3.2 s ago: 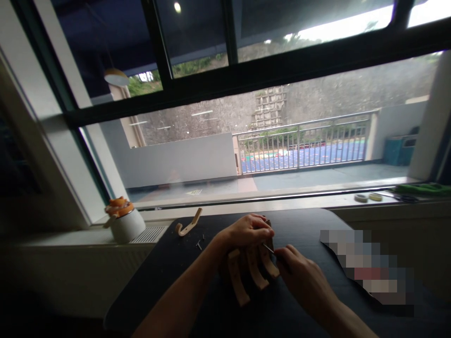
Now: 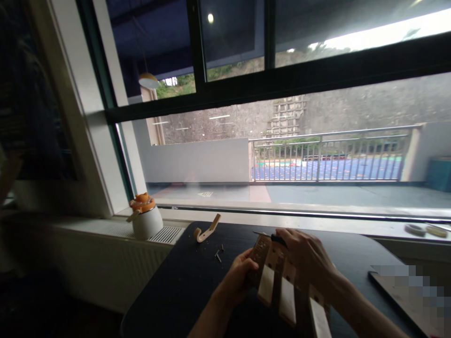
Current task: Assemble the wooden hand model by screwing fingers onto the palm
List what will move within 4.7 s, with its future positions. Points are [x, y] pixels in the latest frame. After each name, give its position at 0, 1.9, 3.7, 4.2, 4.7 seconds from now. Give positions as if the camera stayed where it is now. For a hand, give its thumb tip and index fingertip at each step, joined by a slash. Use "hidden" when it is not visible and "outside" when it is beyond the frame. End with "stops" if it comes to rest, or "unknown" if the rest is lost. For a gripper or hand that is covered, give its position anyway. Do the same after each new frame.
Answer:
wooden palm block with three curved fingers: [288, 280] [276, 254] stops
black-handled screwdriver: [276, 238] hidden [298, 308] [294, 292] [292, 288]
left hand: [260, 268]/[267, 251] [264, 273]/[257, 247] stops

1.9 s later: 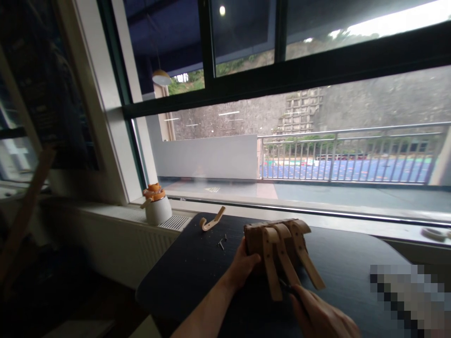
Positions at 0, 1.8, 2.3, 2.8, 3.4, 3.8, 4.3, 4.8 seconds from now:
black-handled screwdriver: hidden [293, 294] [290, 280] [288, 276] [288, 281] [286, 277] [289, 276] [287, 281]

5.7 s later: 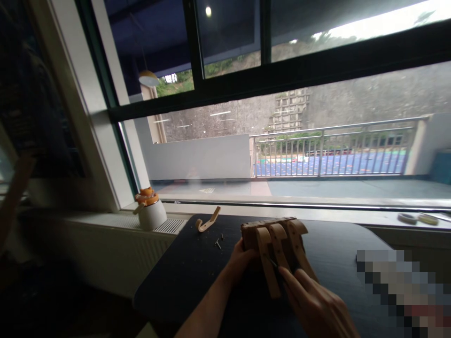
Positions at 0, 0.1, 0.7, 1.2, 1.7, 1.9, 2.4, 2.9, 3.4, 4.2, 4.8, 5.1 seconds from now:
right hand: [296, 288]/[281, 271] [295, 288]/[279, 272] [294, 287]/[276, 277] [296, 288]/[278, 274] [296, 290]/[277, 277] [294, 283]/[277, 271] [282, 272]/[278, 268] [291, 279]/[282, 273] [295, 285]/[281, 276] [287, 275]/[283, 275] [295, 279]/[286, 277] [295, 275]/[287, 274]

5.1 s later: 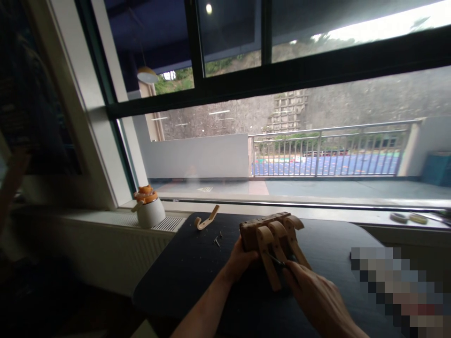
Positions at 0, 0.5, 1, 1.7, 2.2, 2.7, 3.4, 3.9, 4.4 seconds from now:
right hand: [292, 272]/[284, 270] [289, 270]/[281, 265] [293, 275]/[279, 270] [295, 276]/[276, 263] [285, 263]/[282, 265] [284, 271]/[278, 273] [292, 275]/[278, 272] [287, 268]/[283, 267] [284, 262]/[285, 273]

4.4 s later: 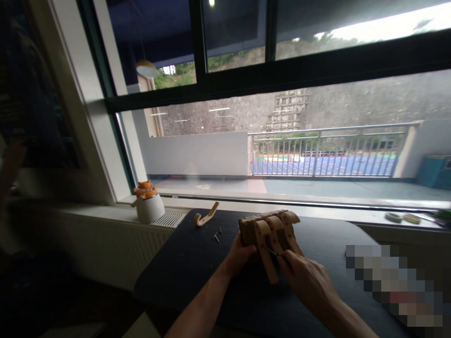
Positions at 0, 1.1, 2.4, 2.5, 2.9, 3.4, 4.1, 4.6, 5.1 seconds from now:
wooden palm block with three curved fingers: [268, 238] [274, 260] [279, 265] [279, 264] [279, 264] [278, 267] [278, 268] [278, 268] [284, 270]
black-handled screwdriver: [279, 257] [310, 255] hidden hidden [299, 249] [284, 252] [284, 248] [284, 251] [285, 244]
left hand: [259, 250]/[254, 231] [259, 280]/[249, 241] [263, 272]/[262, 256] [263, 271]/[262, 255] [261, 269]/[261, 254] [260, 268]/[261, 252] [260, 267]/[261, 251] [260, 267]/[260, 251] [286, 258]/[282, 252]
right hand: [282, 258]/[283, 268] [301, 259]/[297, 254] unknown

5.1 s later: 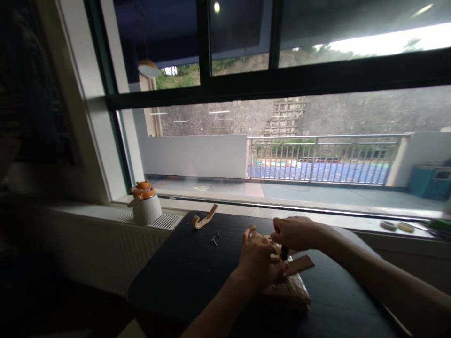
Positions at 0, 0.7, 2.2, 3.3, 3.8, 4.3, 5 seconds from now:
left hand: [286, 265]/[281, 258] [287, 258]/[284, 263] [292, 260]/[285, 269] [290, 261]/[286, 269] [292, 253]/[285, 259] [290, 253]/[284, 262] [292, 258]/[287, 262]
right hand: [275, 237]/[278, 236] [280, 240]/[280, 243] [287, 236]/[287, 240] [281, 233]/[288, 239] [283, 236]/[286, 239] [284, 238]/[282, 238] [281, 236]/[287, 242]

